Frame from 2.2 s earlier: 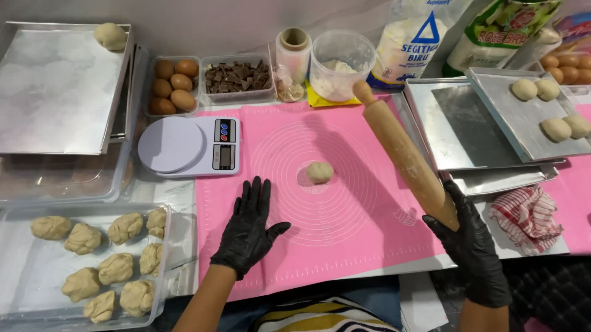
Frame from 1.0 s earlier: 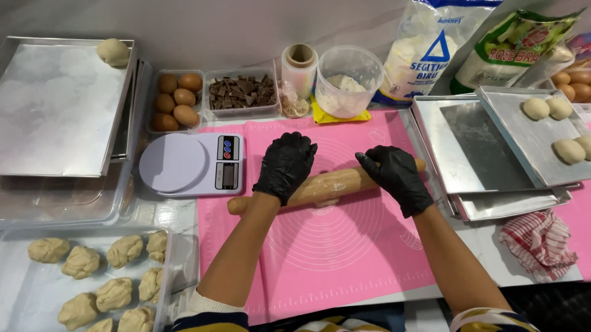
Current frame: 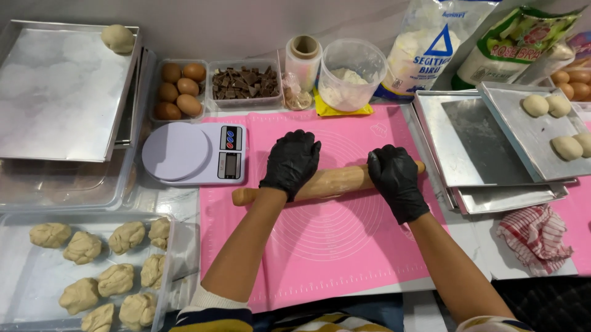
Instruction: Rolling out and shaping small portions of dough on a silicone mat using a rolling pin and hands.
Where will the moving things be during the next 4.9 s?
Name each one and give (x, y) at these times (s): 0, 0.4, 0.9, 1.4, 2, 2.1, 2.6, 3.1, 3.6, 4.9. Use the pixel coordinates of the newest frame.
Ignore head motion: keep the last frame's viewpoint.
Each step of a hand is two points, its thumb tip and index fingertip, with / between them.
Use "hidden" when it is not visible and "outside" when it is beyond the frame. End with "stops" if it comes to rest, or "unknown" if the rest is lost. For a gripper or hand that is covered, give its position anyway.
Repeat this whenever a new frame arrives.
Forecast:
wooden rolling pin: (329, 183) (327, 172) (334, 197) (338, 202) (350, 217) (342, 201) (327, 184) (326, 185) (330, 205) (324, 210)
left hand: (321, 146)/(308, 149) (315, 138)/(307, 142) (327, 174)/(314, 152) (334, 177)/(327, 180) (326, 233)/(308, 206) (320, 208)/(302, 189) (318, 207)/(305, 168) (329, 193)/(306, 183) (335, 246)/(323, 198) (319, 229)/(317, 192)
right hand: (370, 154)/(376, 162) (361, 136)/(365, 140) (371, 179)/(372, 164) (363, 219)/(371, 178) (370, 231)/(377, 191) (363, 214)/(366, 176) (349, 189)/(347, 162) (341, 158)/(340, 137) (358, 184)/(347, 161) (353, 206)/(349, 178)

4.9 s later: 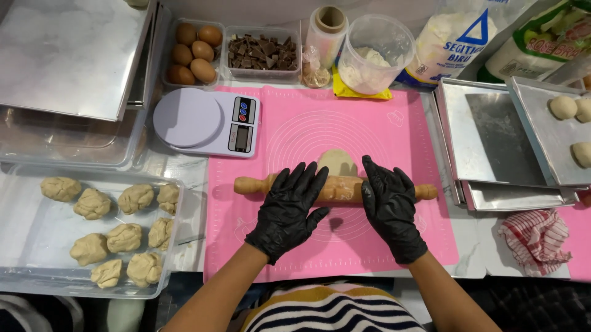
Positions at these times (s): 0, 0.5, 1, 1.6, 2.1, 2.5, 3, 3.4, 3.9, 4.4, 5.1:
wooden rolling pin: (334, 189) (334, 150) (341, 179) (337, 165) (339, 174) (348, 202) (325, 157) (336, 174) (347, 226) (353, 240) (352, 239)
left hand: (327, 207)/(329, 170) (329, 133)/(316, 123) (337, 193)/(337, 158) (336, 170)/(328, 132) (338, 195)/(338, 150) (348, 257)/(351, 208) (314, 152)/(318, 125) (327, 194)/(327, 152) (327, 202)/(329, 171) (343, 162)/(337, 150) (315, 169)/(310, 150)
right hand: (363, 187)/(363, 159) (356, 113)/(360, 105) (367, 162)/(363, 139) (355, 133)/(354, 111) (360, 147)/(357, 125) (382, 203)/(387, 175) (330, 115)/(346, 123) (352, 148)/(346, 142) (367, 235)/(376, 208) (376, 243)/(389, 233) (376, 240)/(387, 223)

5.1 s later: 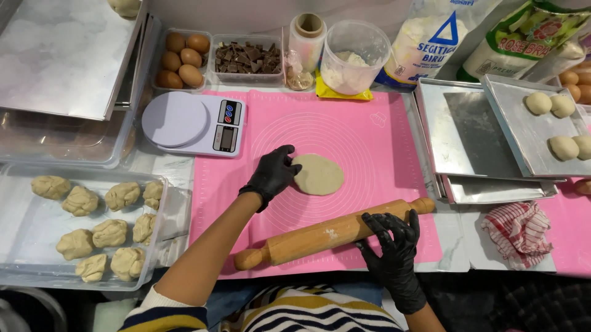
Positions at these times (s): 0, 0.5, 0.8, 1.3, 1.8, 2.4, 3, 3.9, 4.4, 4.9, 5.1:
wooden rolling pin: (334, 232) (334, 221) (318, 176) (314, 169) (318, 184) (308, 171) (315, 180) (332, 178) (329, 187) (319, 193) (333, 179)
left hand: (299, 167)/(295, 149) (301, 258)/(299, 215) (289, 201)/(289, 164) (303, 163)/(291, 142) (313, 183)/(305, 151) (299, 159)/(293, 131) (307, 177)/(297, 140) (332, 143)/(322, 124) (332, 156)/(331, 136) (315, 174)/(319, 149) (333, 145)/(336, 122)
right hand: (358, 233)/(367, 215) (348, 229)/(350, 193) (334, 192)/(339, 157) (324, 131)/(335, 132) (331, 157)/(329, 127) (319, 128)/(327, 127) (326, 148)/(326, 126) (344, 206)/(359, 178) (342, 209)/(348, 174) (316, 233)/(338, 189) (345, 187)/(364, 151)

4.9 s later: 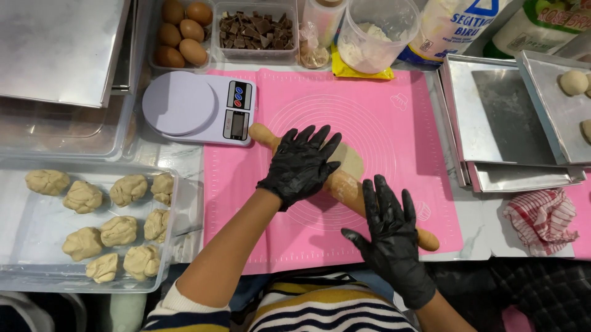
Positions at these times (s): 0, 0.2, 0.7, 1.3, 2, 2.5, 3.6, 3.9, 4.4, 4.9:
wooden rolling pin: (342, 185) (353, 168) (343, 185) (353, 160) (353, 163) (349, 171) (356, 120) (347, 149) (327, 151) (321, 137)
left hand: (336, 164)/(338, 136) (353, 132)/(356, 106) (332, 165)/(342, 138) (346, 112)/(338, 106) (338, 121)/(328, 101) (338, 145)/(332, 114) (331, 188)/(326, 150) (311, 213)/(317, 192) (287, 195)/(281, 159) (283, 193)/(267, 149)
right hand: (340, 228)/(366, 183) (369, 179)/(391, 140) (359, 212)/(374, 174) (377, 151)/(388, 128) (371, 158)/(392, 124) (358, 184)/(384, 140) (358, 142)/(366, 104) (349, 171)/(347, 130) (329, 126)/(339, 123) (313, 100)/(318, 93)

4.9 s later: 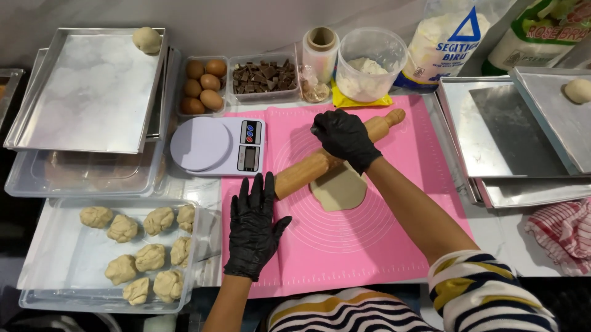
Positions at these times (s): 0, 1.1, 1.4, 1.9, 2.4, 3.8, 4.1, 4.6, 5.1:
wooden rolling pin: (321, 161) (319, 168) (324, 177) (339, 188) (330, 175) (355, 207) (370, 197) (336, 189) (338, 199)
left hand: (289, 215)/(270, 175) (296, 232)/(271, 195) (291, 227)/(276, 195) (304, 245)/(302, 218) (283, 234)/(266, 201) (279, 242)/(274, 217) (255, 240)/(253, 216) (306, 170)/(298, 141) (357, 152)/(356, 117)
right hand: (313, 128)/(318, 122) (308, 143)/(302, 120) (324, 157)/(309, 141) (328, 204)/(332, 167) (313, 169)/(297, 152) (364, 211)/(362, 181) (379, 219)/(382, 188) (341, 211)/(341, 171) (343, 240)/(351, 191)

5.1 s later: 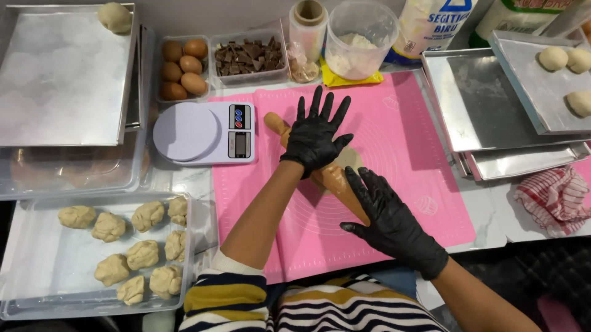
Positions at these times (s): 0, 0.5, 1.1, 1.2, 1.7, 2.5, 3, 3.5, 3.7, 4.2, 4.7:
wooden rolling pin: (335, 184) (330, 186) (326, 186) (323, 190) (335, 183) (355, 168) (358, 161) (348, 173) (340, 178) (366, 164) (327, 186)
left hand: (352, 134)/(349, 98) (334, 144)/(334, 107) (332, 148)/(334, 113) (325, 151)/(328, 119) (345, 139)/(342, 106) (378, 95)/(371, 105) (375, 120)/(365, 122) (351, 145)/(353, 117) (340, 158)/(340, 126) (384, 123)/(378, 96) (316, 177)/(325, 150)
right hand: (343, 225)/(349, 174) (340, 238)/(337, 193) (334, 246)/(342, 193) (329, 250)/(335, 201) (355, 225)/(363, 173) (381, 211)/(387, 172) (386, 206)/(400, 160) (359, 246)/(366, 194) (354, 260)/(357, 208) (390, 210)/(407, 158) (347, 270)/(349, 224)

